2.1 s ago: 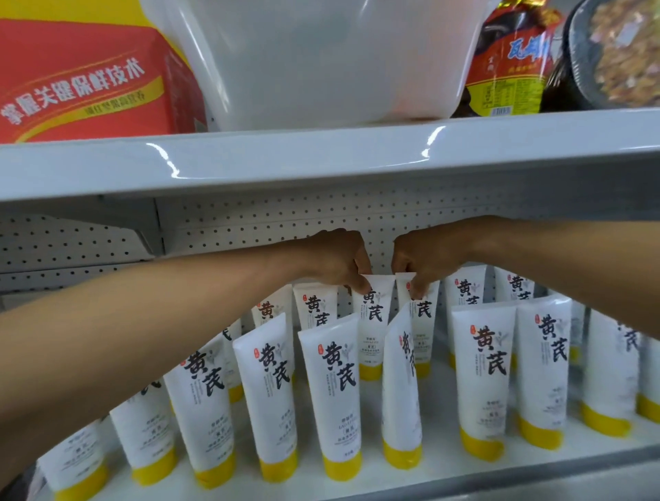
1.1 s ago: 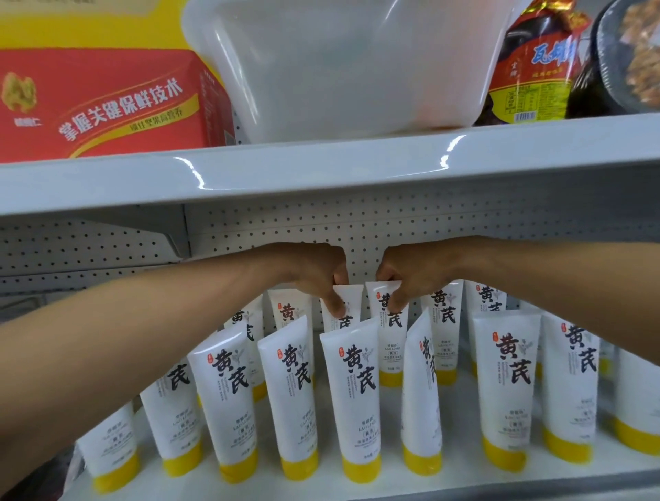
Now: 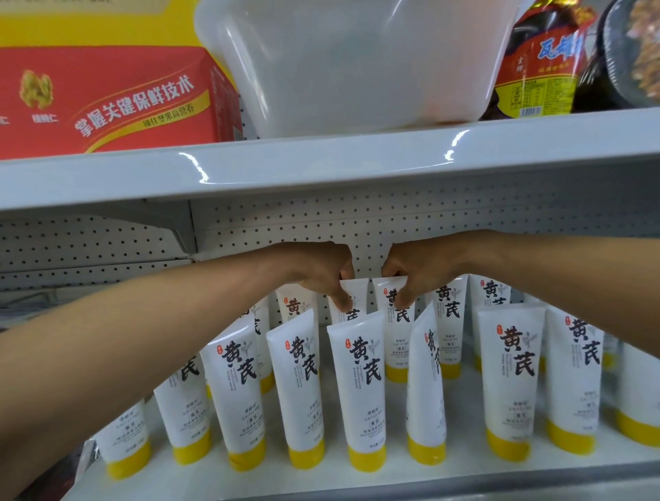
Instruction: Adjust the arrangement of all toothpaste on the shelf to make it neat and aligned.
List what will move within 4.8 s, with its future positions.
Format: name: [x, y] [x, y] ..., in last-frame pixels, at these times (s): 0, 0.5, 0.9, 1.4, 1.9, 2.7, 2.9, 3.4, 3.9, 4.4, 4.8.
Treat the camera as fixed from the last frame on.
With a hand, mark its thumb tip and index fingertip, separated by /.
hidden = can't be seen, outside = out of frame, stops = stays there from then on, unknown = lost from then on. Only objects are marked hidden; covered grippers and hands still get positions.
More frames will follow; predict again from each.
white tube with yellow cap: [299, 388] [299, 388] [299, 388] [299, 388] [299, 388] [299, 388] [299, 388] [299, 388] [299, 388] [301, 378] [289, 379]
white tube with yellow cap: [361, 391] [361, 391] [361, 391] [361, 391] [361, 391] [363, 386] [368, 391] [372, 403] [359, 424] stops
white tube with yellow cap: [425, 385] [425, 385] [425, 385] [425, 385] [425, 385] [423, 373] [426, 377] [433, 384] [439, 391] stops
white tube with yellow cap: [396, 327] [348, 308] [348, 312] [348, 312] [348, 312] [348, 312] [348, 312] [348, 312] hidden hidden hidden
white tube with yellow cap: [350, 307] [296, 306] [293, 305] [293, 305] [293, 305] hidden hidden hidden hidden hidden hidden
left hand: [354, 307]/[353, 294] [313, 301]/[311, 292] [306, 291]/[308, 275] [262, 290]/[272, 263] [328, 496]/[316, 428] [395, 434]/[343, 400] [398, 435]/[355, 403] [398, 445]/[366, 411] [242, 436]/[200, 408] [260, 422]/[221, 406] [256, 421]/[224, 403]
right hand: [391, 307]/[389, 299] [353, 296]/[346, 280] [334, 287]/[327, 270] [336, 252]/[330, 235] [439, 440]/[452, 389] [409, 429]/[450, 401] [407, 432]/[455, 400] [416, 443]/[467, 402] [308, 480]/[320, 423] [298, 440]/[331, 375] [276, 432]/[315, 407]

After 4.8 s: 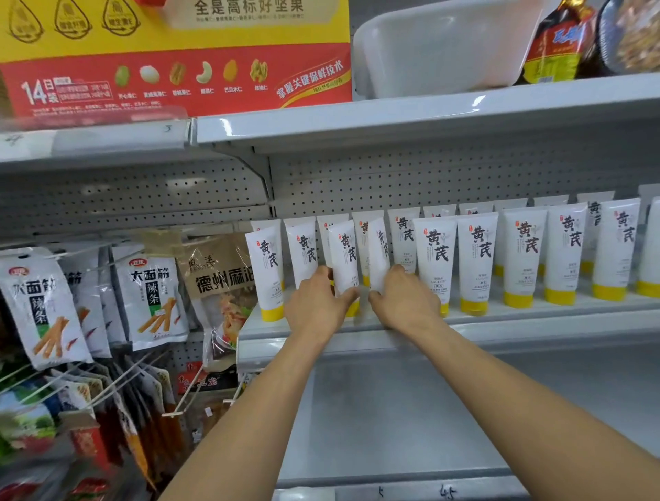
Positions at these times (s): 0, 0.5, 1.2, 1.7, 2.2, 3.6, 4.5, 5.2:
white tube with yellow cap: [303, 256] [303, 256] [303, 256] [300, 268] [297, 275] stops
left hand: [359, 284]/[333, 279] [360, 293]/[342, 285] [345, 289]/[323, 278] [281, 282]/[260, 267] [262, 295]/[265, 277] [351, 333]/[347, 297] [367, 335]/[361, 298] [431, 331]/[414, 305]
right hand: [373, 289]/[394, 280] [368, 292]/[394, 285] [370, 280]/[401, 264] [303, 231]/[281, 220] [294, 257]/[294, 254] [392, 294]/[392, 270] [370, 340]/[368, 304] [475, 307]/[476, 295]

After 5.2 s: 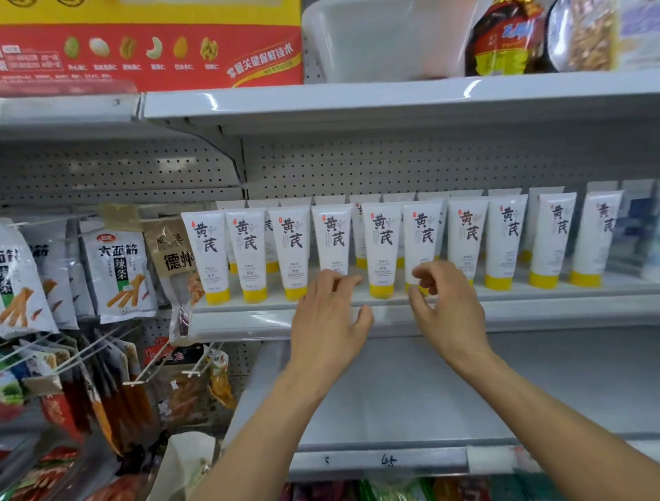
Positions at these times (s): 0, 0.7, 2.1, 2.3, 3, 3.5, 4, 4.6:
left hand: [364, 307]/[356, 284] [397, 304]/[392, 300] [483, 292]/[478, 265] [479, 289]/[479, 265] [485, 291]/[470, 271] [435, 288]/[408, 275] [428, 278]/[410, 278] [572, 272]/[565, 267]
right hand: [412, 288]/[414, 276] [410, 296]/[402, 273] [496, 278]/[475, 275] [509, 274]/[474, 274] [566, 277]/[544, 285] [473, 288]/[452, 268] [446, 289]/[422, 275] [596, 250]/[616, 247]

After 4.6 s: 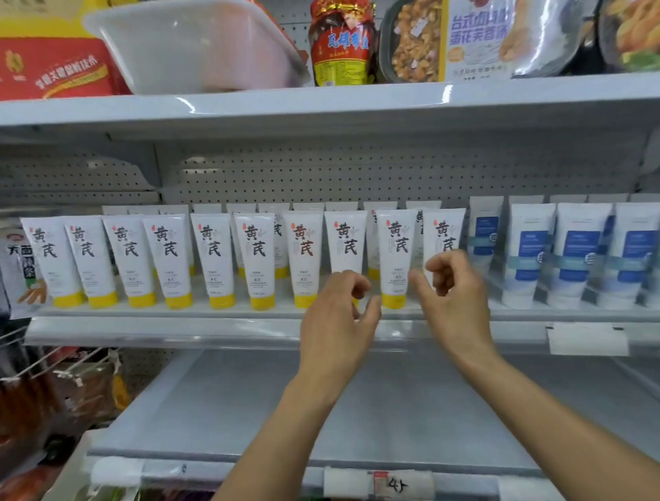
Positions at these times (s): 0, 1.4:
left hand: [376, 295]/[368, 288] [420, 308]/[416, 288]
right hand: [412, 271]/[427, 270] [432, 294]/[452, 274]

